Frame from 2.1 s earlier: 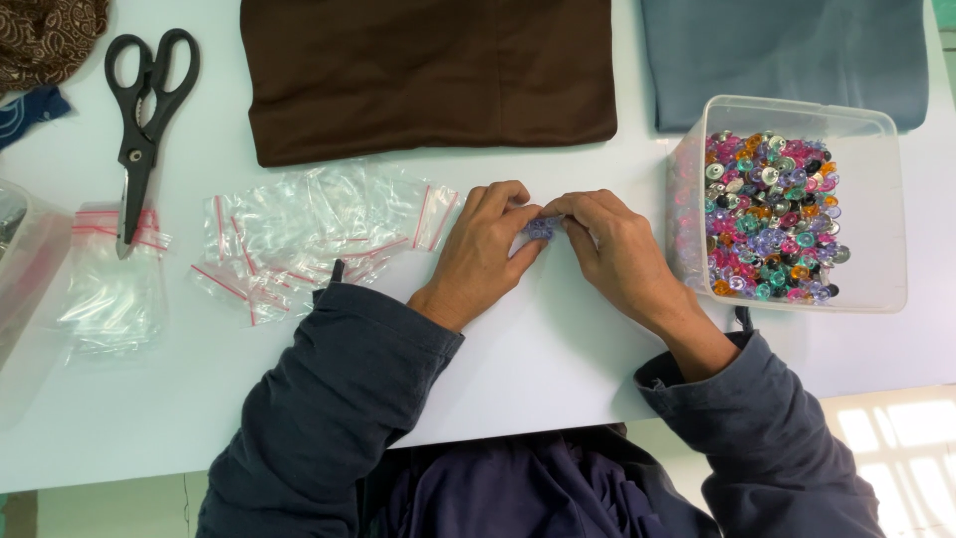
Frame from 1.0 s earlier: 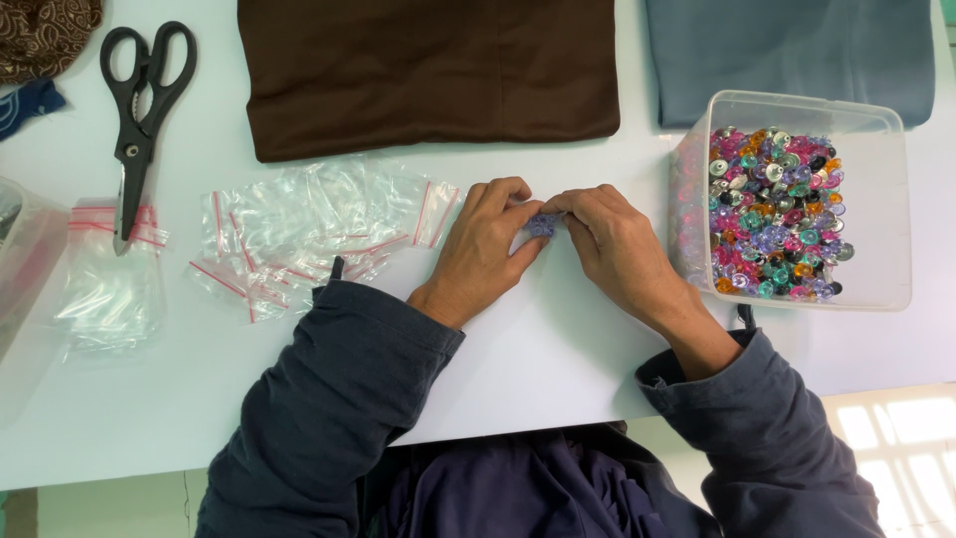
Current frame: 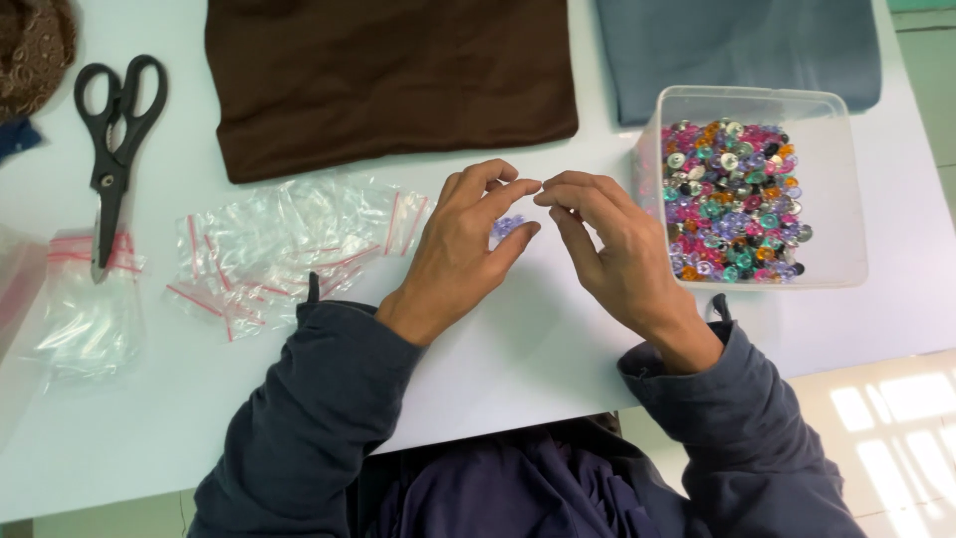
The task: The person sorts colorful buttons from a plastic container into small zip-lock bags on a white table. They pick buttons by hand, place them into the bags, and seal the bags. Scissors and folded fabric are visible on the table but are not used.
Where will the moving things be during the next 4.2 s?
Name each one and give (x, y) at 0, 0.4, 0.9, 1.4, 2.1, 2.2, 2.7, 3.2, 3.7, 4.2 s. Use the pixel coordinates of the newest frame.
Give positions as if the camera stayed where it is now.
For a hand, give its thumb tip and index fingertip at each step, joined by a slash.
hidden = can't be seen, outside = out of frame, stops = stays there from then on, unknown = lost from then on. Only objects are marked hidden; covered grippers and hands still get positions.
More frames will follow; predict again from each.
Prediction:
translucent purple button: hidden hidden hidden hidden hidden hidden (574, 180) (523, 214) hidden hidden
left hand: (530, 228)/(535, 185) (742, 214)/(761, 199) (717, 218)/(705, 213) (726, 214)/(722, 206) (761, 205)/(747, 205) (762, 202)/(750, 202) (558, 188)/(572, 180) (505, 235)/(502, 211) stops
right hand: (559, 206)/(542, 198) (817, 194)/(797, 187) (748, 226)/(746, 210) (767, 209)/(764, 190) (790, 187)/(773, 185) (789, 189)/(773, 186) (580, 179)/(588, 178) (528, 208)/(529, 207) stops

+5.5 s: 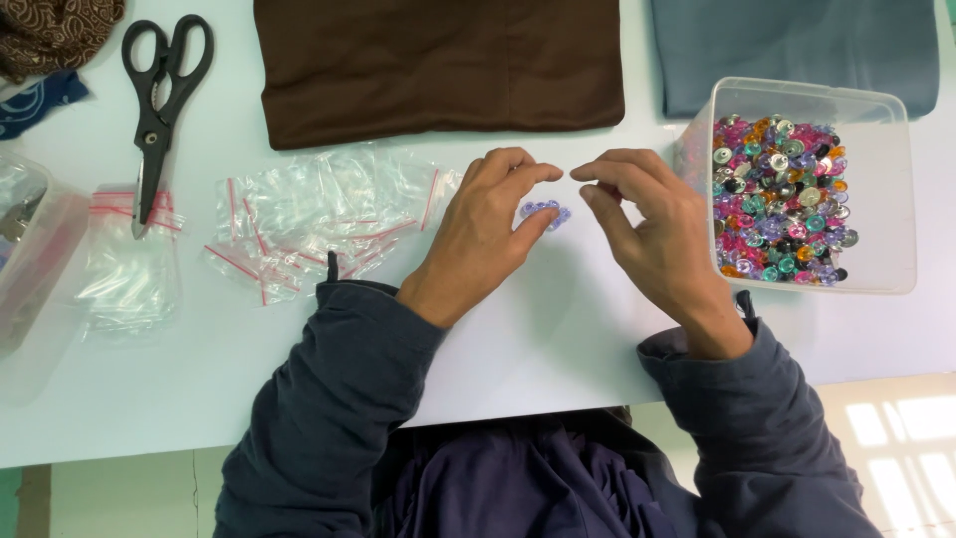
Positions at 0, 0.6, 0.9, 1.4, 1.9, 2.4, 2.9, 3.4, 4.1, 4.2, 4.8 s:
left hand: (550, 213)/(556, 175) (741, 231)/(753, 234) (742, 208)/(750, 200) (810, 183)/(826, 160) (610, 190)/(635, 140) (550, 220)/(556, 176) (559, 224)/(554, 196) (554, 223)/(552, 195) (553, 219)/(551, 191) (554, 219)/(552, 192) (545, 220)/(551, 194)
right hand: (591, 185)/(579, 174) (844, 209)/(826, 188) (776, 236)/(776, 216) (803, 193)/(810, 179) (601, 191)/(607, 173) (581, 204)/(574, 182) (580, 201)/(572, 185) (581, 204)/(569, 188) (574, 210)/(569, 182) stops

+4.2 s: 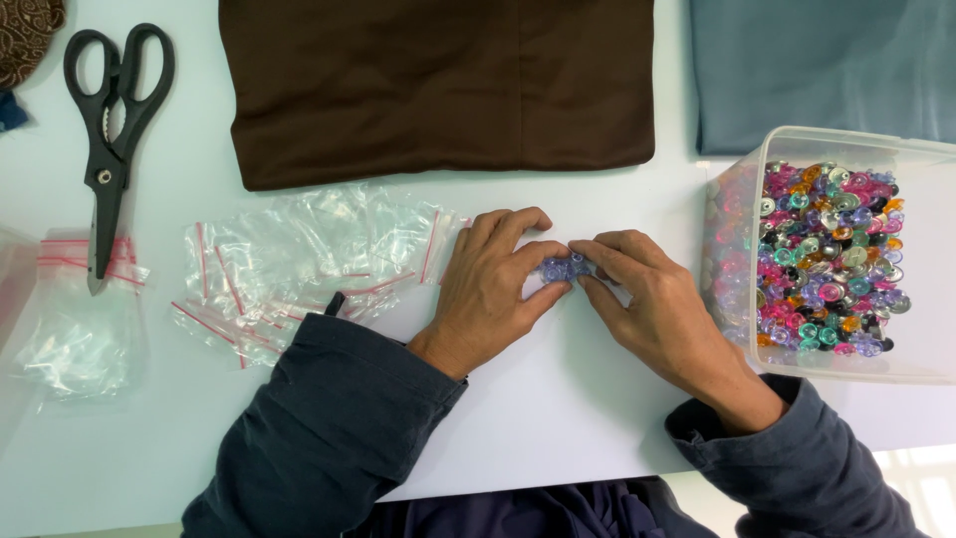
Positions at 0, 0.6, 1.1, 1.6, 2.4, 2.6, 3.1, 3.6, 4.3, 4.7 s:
translucent purple button: hidden hidden hidden hidden hidden (875, 272) (589, 287) (592, 272) hidden hidden
left hand: (562, 285)/(561, 254) (552, 285)/(560, 257) (561, 290)/(561, 254) (814, 336)/(855, 302) (814, 275)/(811, 280) (865, 274)/(840, 274) (571, 302)/(576, 258) (578, 292)/(573, 258) (556, 296)/(556, 259) (557, 293)/(557, 263)
right hand: (586, 278)/(582, 245) (579, 280)/(575, 246) (578, 280)/(569, 238) (906, 308)/(923, 284) (861, 292)/(879, 271) (872, 278)/(884, 262) (596, 293)/(594, 277) (601, 276)/(600, 259) (588, 291)/(583, 261) (583, 293)/(575, 266)

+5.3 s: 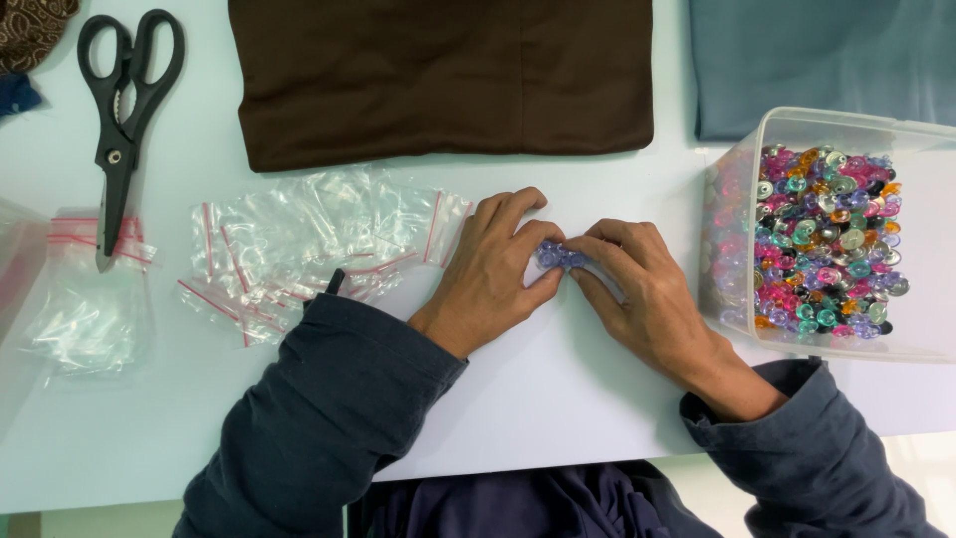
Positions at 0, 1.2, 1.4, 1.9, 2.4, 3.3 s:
translucent purple button: hidden hidden hidden (725, 261) (593, 262) (588, 262)
left hand: (557, 271)/(557, 241) (778, 262)/(786, 265) (797, 254)/(799, 261) (706, 276)/(755, 246) (539, 274)/(541, 232) (526, 272)/(516, 251)
right hand: (577, 268)/(569, 243) (817, 288)/(814, 277) (836, 285)/(832, 278) (726, 258)/(741, 253) (594, 273)/(601, 256) (591, 267)/(595, 230)

